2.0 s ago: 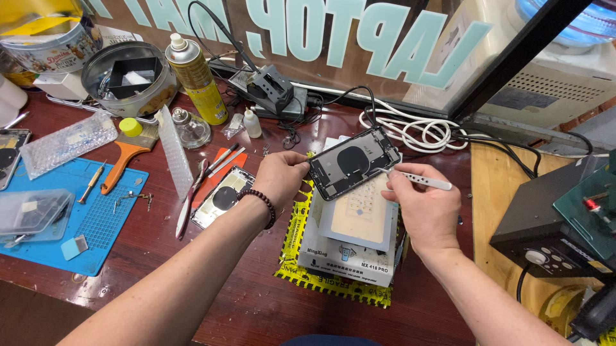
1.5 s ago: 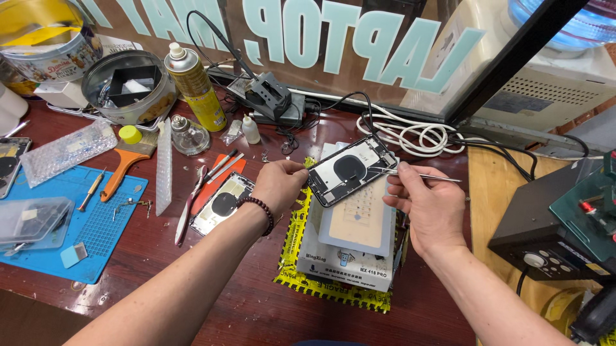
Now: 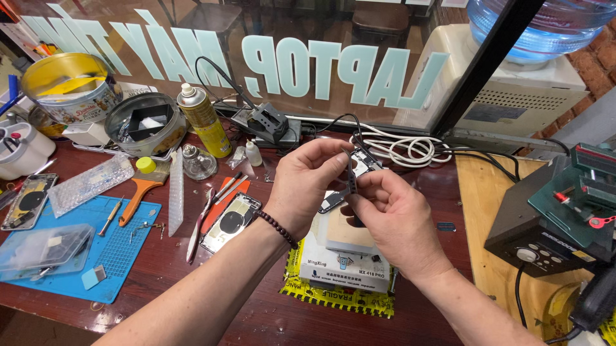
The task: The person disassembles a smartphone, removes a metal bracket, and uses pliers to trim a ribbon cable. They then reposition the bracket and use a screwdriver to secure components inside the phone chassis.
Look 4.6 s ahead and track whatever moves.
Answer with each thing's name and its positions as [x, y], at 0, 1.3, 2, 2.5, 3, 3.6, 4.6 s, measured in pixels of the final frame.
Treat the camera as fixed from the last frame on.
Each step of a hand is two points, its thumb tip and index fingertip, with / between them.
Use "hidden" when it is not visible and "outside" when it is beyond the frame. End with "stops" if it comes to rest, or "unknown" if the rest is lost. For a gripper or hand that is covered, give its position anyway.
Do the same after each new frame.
curved metal tweezers: [351, 177] [253, 167] [265, 179] [252, 178] [199, 175] [138, 172] [48, 113]
blue-handled cutting pliers: [11, 94] [11, 94] [11, 94] [11, 94] [11, 94] hidden [73, 113]
left hand: [346, 157]/[353, 150] [249, 172]/[249, 169] [257, 188]/[263, 184] [249, 190]/[249, 181] [133, 131]/[132, 134] [64, 90]/[64, 96] [66, 116]/[74, 114]
right hand: [350, 194]/[349, 190] [258, 165]/[259, 169] [272, 176]/[272, 179] [257, 171]/[258, 175] [170, 150]/[177, 148] [129, 151]/[132, 153] [45, 136]/[97, 79]

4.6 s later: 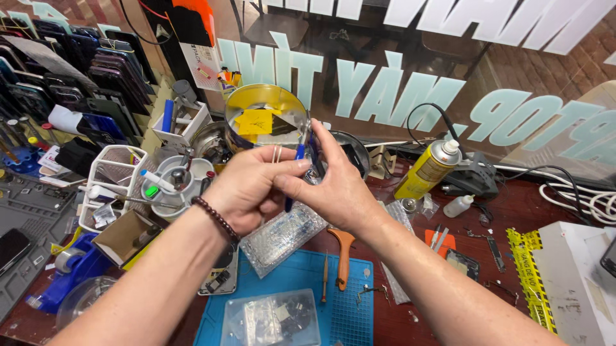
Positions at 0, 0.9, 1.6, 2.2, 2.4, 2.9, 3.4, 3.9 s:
curved metal tweezers: [276, 157] [346, 188] [345, 186] [346, 189] [346, 190] [347, 192] stops
blue-handled cutting pliers: [303, 159] [405, 222] [396, 216] [395, 215] [394, 216] stops
left hand: [301, 162]/[297, 158] [353, 185]/[353, 179] [350, 188]/[351, 181] [351, 194]/[352, 184] [351, 196]/[351, 186] stops
right hand: [279, 183]/[316, 120] [402, 201]/[366, 209] [396, 197]/[360, 204] [393, 199]/[359, 204] [392, 200]/[362, 205] [386, 202]/[363, 209] [382, 205]/[362, 210] [386, 203]/[358, 210]

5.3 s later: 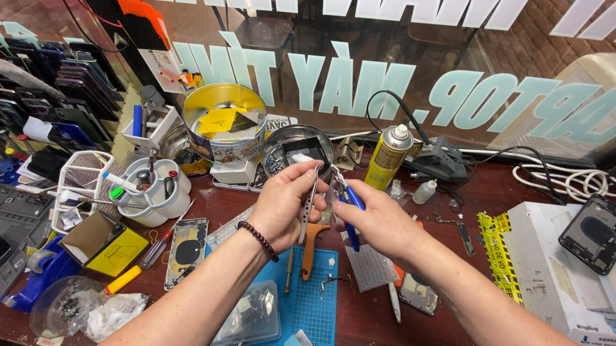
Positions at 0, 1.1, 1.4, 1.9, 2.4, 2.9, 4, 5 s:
curved metal tweezers: [309, 202] [314, 203] [314, 203] [313, 201] [313, 200] [305, 189] [299, 177] [186, 231]
blue-handled cutting pliers: [347, 200] [343, 197] [341, 196] [339, 193] [336, 194] [343, 205] [333, 213] [235, 162]
left hand: [312, 172]/[323, 166] [329, 191]/[331, 176] [328, 192]/[332, 179] [325, 192]/[328, 178] [323, 196]/[324, 181] [314, 190]/[314, 173] [305, 179]/[304, 176] [185, 204]/[187, 203]
right hand: [335, 205]/[331, 194] [345, 210]/[339, 189] [348, 214]/[346, 185] [350, 215]/[348, 184] [347, 217]/[347, 186] [332, 220]/[330, 199] [324, 225]/[323, 218] [241, 167]/[243, 171]

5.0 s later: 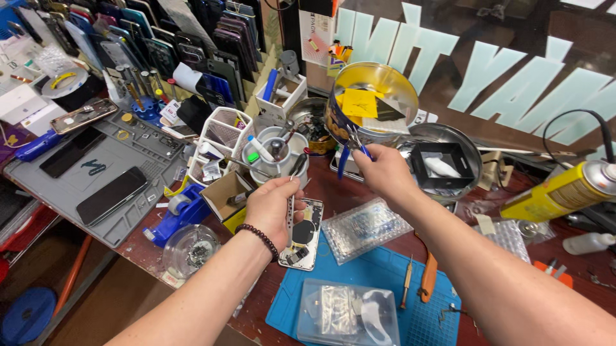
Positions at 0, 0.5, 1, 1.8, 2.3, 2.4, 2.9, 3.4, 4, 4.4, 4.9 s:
curved metal tweezers: [291, 210] [295, 198] [352, 200] outside outside outside outside outside outside outside outside
blue-handled cutting pliers: [352, 150] [314, 127] [323, 121] hidden hidden hidden hidden hidden hidden hidden hidden
left hand: [296, 182]/[296, 181] [297, 171]/[300, 171] [363, 168]/[364, 165] [576, 241]/[572, 241] outside outside outside [597, 276]/[588, 273] [614, 276]/[610, 281] [615, 278]/[610, 283] [611, 278]/[606, 282]
right hand: [356, 156]/[354, 160] [311, 136]/[322, 114] [366, 194]/[357, 188] outside outside outside outside outside outside outside outside

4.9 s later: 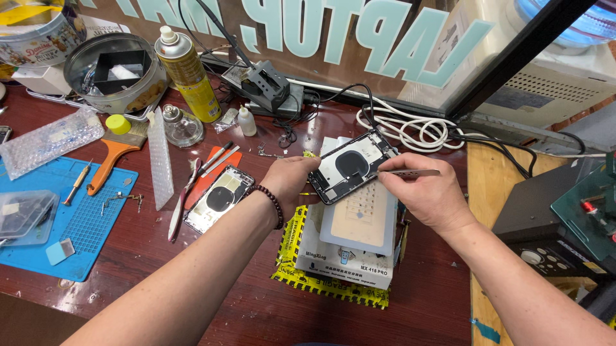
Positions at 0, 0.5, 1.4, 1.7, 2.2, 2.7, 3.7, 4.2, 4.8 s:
black phone chassis: [352, 166] [367, 153] [367, 153] [367, 153] [367, 153] [367, 153] [367, 153] [367, 153] [351, 163]
curved metal tweezers: [404, 172] [424, 151] [413, 152] [408, 159] [414, 157] [420, 147] [410, 152] [411, 154] [411, 174]
left hand: [317, 160]/[324, 165] [338, 137]/[339, 141] [351, 145]/[356, 150] [352, 151]/[356, 152] [351, 149]/[356, 150] [351, 142]/[357, 147] [349, 144]/[357, 149] [349, 142]/[358, 150] [307, 164]/[308, 164]
right hand: [383, 177]/[380, 170] [401, 144]/[395, 141] [390, 146]/[383, 144] [382, 155]/[378, 150] [384, 158]/[382, 149] [393, 142]/[388, 136] [383, 147]/[378, 145] [385, 148]/[380, 145] [391, 169]/[387, 164]

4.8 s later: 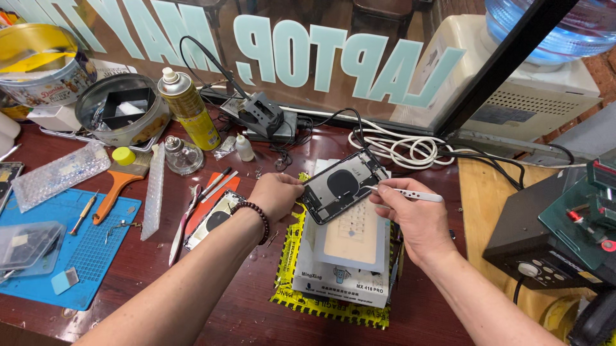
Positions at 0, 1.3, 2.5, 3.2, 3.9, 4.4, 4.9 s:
black phone chassis: [344, 185] [346, 180] [346, 180] [345, 182] [358, 174] stops
left hand: [304, 188]/[306, 188] [305, 174]/[313, 177] [305, 173]/[312, 178] [313, 181]/[312, 181] [355, 204]/[357, 192] [356, 199]/[356, 193] [350, 201]/[355, 196]
right hand: [385, 189]/[381, 185] [381, 197]/[379, 192] [378, 196]/[377, 192] [378, 195]/[377, 191] [376, 194]/[376, 190] [374, 196]/[374, 193] [389, 194]/[388, 190]

